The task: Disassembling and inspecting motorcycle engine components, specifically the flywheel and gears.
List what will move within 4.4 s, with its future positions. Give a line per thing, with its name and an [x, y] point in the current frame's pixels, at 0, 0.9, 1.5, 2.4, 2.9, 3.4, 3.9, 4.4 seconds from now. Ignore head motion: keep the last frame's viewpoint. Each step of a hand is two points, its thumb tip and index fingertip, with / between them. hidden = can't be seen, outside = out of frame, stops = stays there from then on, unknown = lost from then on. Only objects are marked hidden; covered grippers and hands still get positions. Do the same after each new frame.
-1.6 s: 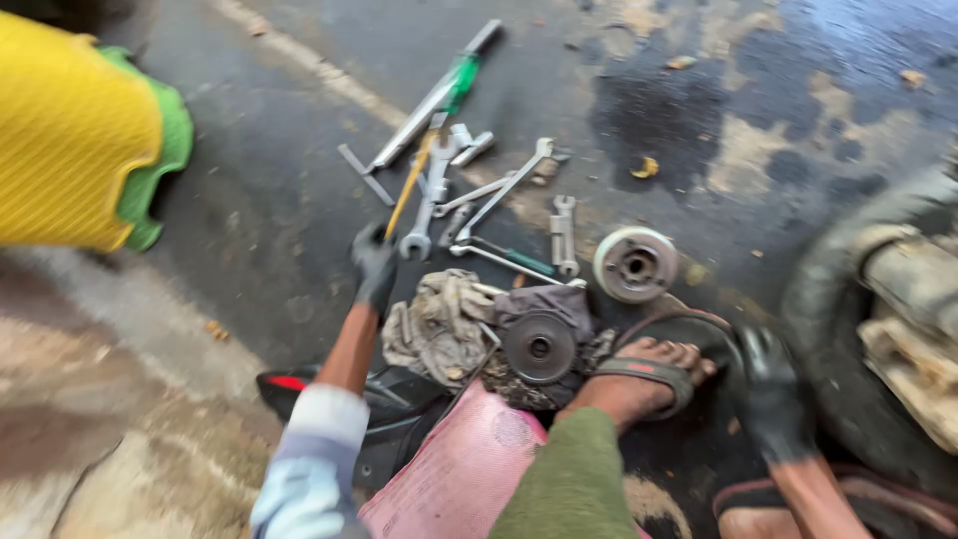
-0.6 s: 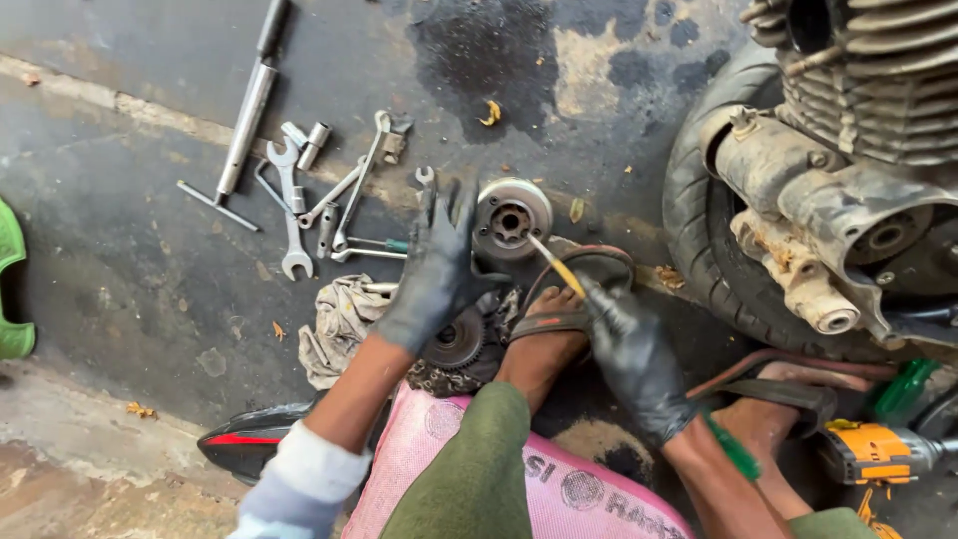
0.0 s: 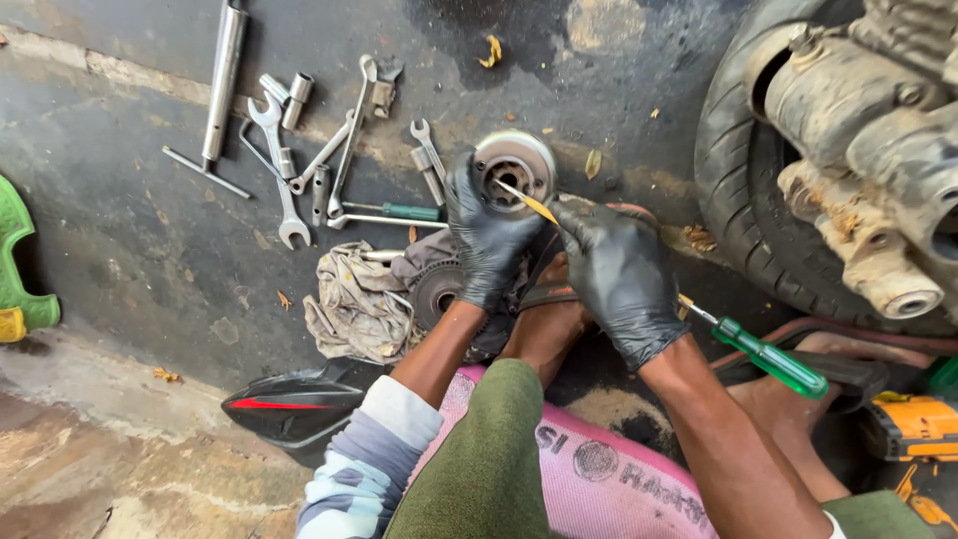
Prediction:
long yellow screwdriver with green handle: [659, 287] [631, 270] [612, 287] [602, 285] [590, 288] stops
left hand: [554, 202]/[480, 151] [533, 197]/[460, 152] [534, 202]/[453, 149] [466, 185]/[472, 164] [473, 184]/[476, 164] [468, 190]/[483, 164] [459, 188]/[471, 165] [459, 184]/[480, 161]
right hand: [575, 237]/[552, 206] [555, 226]/[542, 211] [549, 248]/[523, 213] [538, 247]/[526, 206] [536, 250]/[527, 215] [536, 255]/[528, 214] [536, 254]/[527, 221] [544, 260]/[537, 220]

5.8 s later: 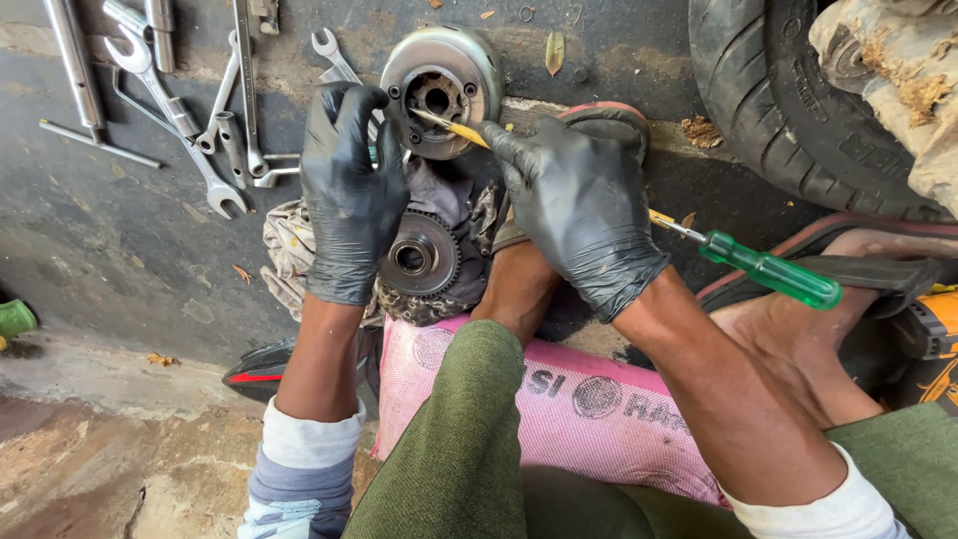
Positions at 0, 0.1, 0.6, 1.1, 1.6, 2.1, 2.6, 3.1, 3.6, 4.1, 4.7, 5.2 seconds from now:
long yellow screwdriver with green handle: [621, 204] [619, 202] [649, 210] [636, 207] [651, 213] [678, 231] [645, 240] [639, 230] [664, 242] [625, 208] [517, 147] [489, 121]
left hand: [384, 120]/[380, 99] [385, 120]/[384, 95] [400, 111]/[399, 91] [393, 112]/[387, 81] [410, 113]/[411, 101] [415, 103]/[414, 80] [396, 126]/[392, 98] [418, 99]/[405, 95] [427, 121]/[401, 74] [391, 88]/[384, 78] [420, 120]/[417, 108] [406, 117]/[394, 101]
right hand: [529, 164]/[537, 150] [527, 165]/[538, 156] [510, 145]/[539, 145] [532, 153]/[537, 148] [527, 157]/[546, 149] [569, 179]/[560, 135] [544, 199]/[534, 160] [525, 188]/[553, 172] [550, 192]/[552, 159] [546, 149]/[547, 114] [430, 125]/[452, 87] [452, 106]/[435, 78]

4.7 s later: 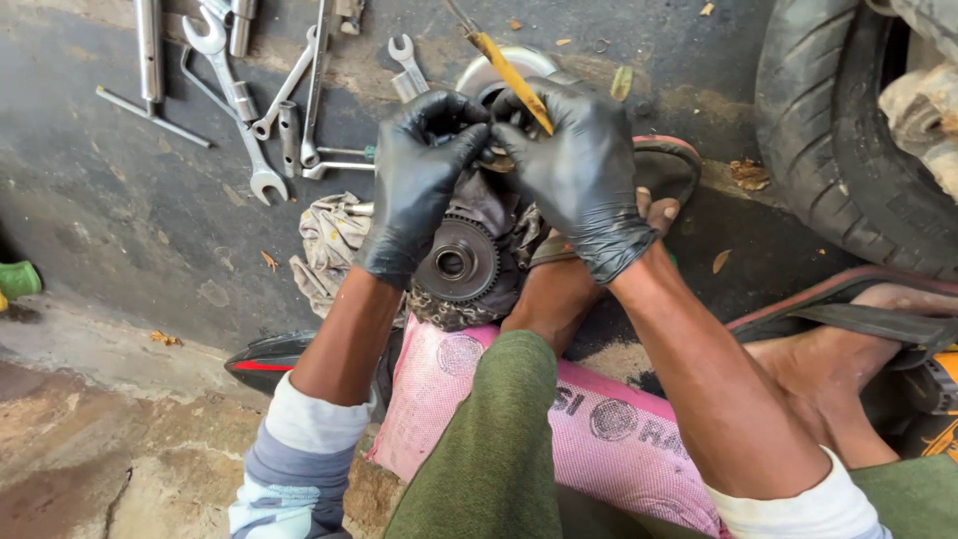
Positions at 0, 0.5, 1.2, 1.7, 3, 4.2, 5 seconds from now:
long yellow screwdriver with green handle: [576, 168] [547, 140] [544, 132] [545, 128] [701, 200] [717, 185] [719, 208]
left hand: [486, 129]/[485, 117] [467, 124]/[458, 107] [450, 119]/[445, 101] [451, 124]/[446, 111] [465, 128]/[457, 100] [463, 135]/[449, 104] [453, 134]/[451, 100]
right hand: [498, 135]/[523, 103] [513, 120]/[502, 92] [480, 124]/[492, 93] [479, 110]/[493, 90] [594, 155]/[558, 124] [596, 144]/[583, 145] [573, 149]/[577, 145]

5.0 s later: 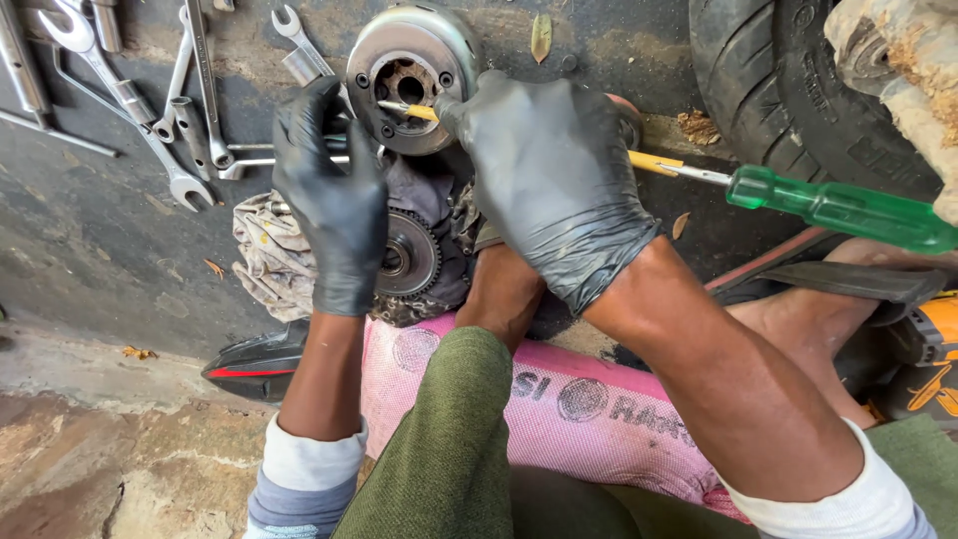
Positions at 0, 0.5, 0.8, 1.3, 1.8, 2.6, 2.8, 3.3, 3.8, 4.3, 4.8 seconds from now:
long yellow screwdriver with green handle: [659, 165] [655, 178] [649, 169] [571, 207] [550, 215] [541, 237] [537, 245] [536, 246] [535, 246] [539, 243] [539, 237]
slim chrome socket: [304, 70] [304, 70] [304, 70] [322, 107] [312, 139] stops
left hand: [357, 122]/[341, 83] [417, 152]/[347, 86] [466, 129]/[337, 46] [400, 156]/[350, 105] [621, 62]/[618, 60] [339, 72]/[339, 68] [357, 104]/[380, 65] [387, 93]/[351, 126] [386, 79]/[381, 81] [397, 75]/[393, 50] [393, 83]/[395, 46]
right hand: [484, 120]/[492, 114] [488, 141]/[495, 132] [471, 134]/[474, 130] [503, 163]/[436, 108] [480, 196]/[492, 199] [463, 187]/[453, 151] [463, 193]/[450, 155] [467, 200]/[452, 173] [473, 198]/[446, 156] [456, 191]/[448, 148] [447, 190]/[441, 142]

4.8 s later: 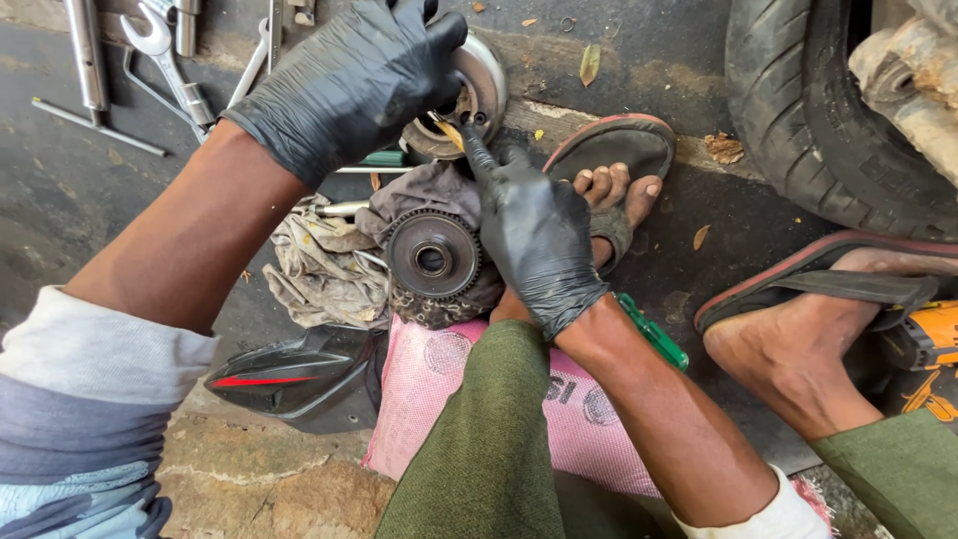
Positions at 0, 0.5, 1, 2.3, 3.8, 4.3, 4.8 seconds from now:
long yellow screwdriver with green handle: [557, 240] [552, 238] [573, 226] [571, 231] [691, 242] [652, 257] [552, 303]
round silver flywheel: [458, 93] [458, 93] [458, 93] [458, 93] [458, 93] [421, 101] [424, 107]
left hand: [438, 86]/[444, 52] [452, 83]/[442, 60] [452, 81]/[443, 52] [483, 58]/[469, 57] [405, 85]/[398, 56] [424, 94]/[399, 32] [424, 90]/[430, 35]
right hand: [474, 190]/[471, 146] [505, 180]/[498, 170] [522, 186]/[514, 162] [501, 185]/[507, 159] [682, 216]/[687, 202] [657, 218]/[671, 194] [473, 171]/[476, 96]

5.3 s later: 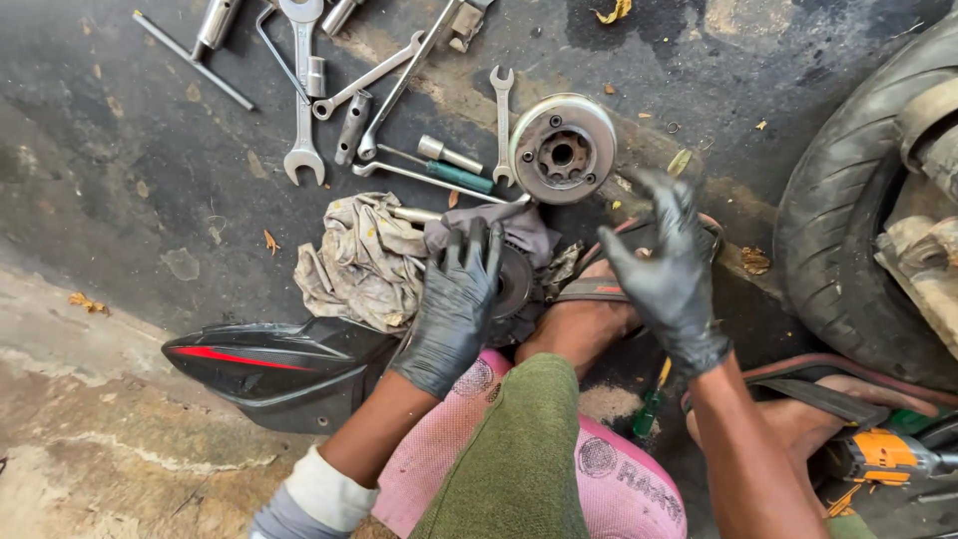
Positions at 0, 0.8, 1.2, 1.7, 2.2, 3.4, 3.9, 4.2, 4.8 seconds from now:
round silver flywheel: [563, 148] [563, 148] [563, 148] [554, 165] [553, 172] [554, 174] [555, 181] [568, 177] [549, 188]
dark toothed starter gear: [497, 280] [434, 274] [536, 223] [550, 163] [550, 162] [547, 172] [555, 172] [565, 170] [548, 179]
left hand: [477, 294]/[487, 229] [415, 286]/[420, 232] [501, 206]/[502, 169] [548, 214]/[497, 133] [551, 211]/[494, 129] [552, 205]/[485, 135] [552, 209]/[495, 138] [533, 201]/[501, 133] [555, 193]/[493, 131]
right hand: [597, 236]/[631, 169] [455, 383]/[456, 230] [524, 291]/[546, 144] [579, 204]/[509, 117] [558, 222]/[524, 109] [564, 248]/[493, 141] [560, 236]/[509, 123] [584, 217]/[503, 170] [576, 228]/[486, 183]

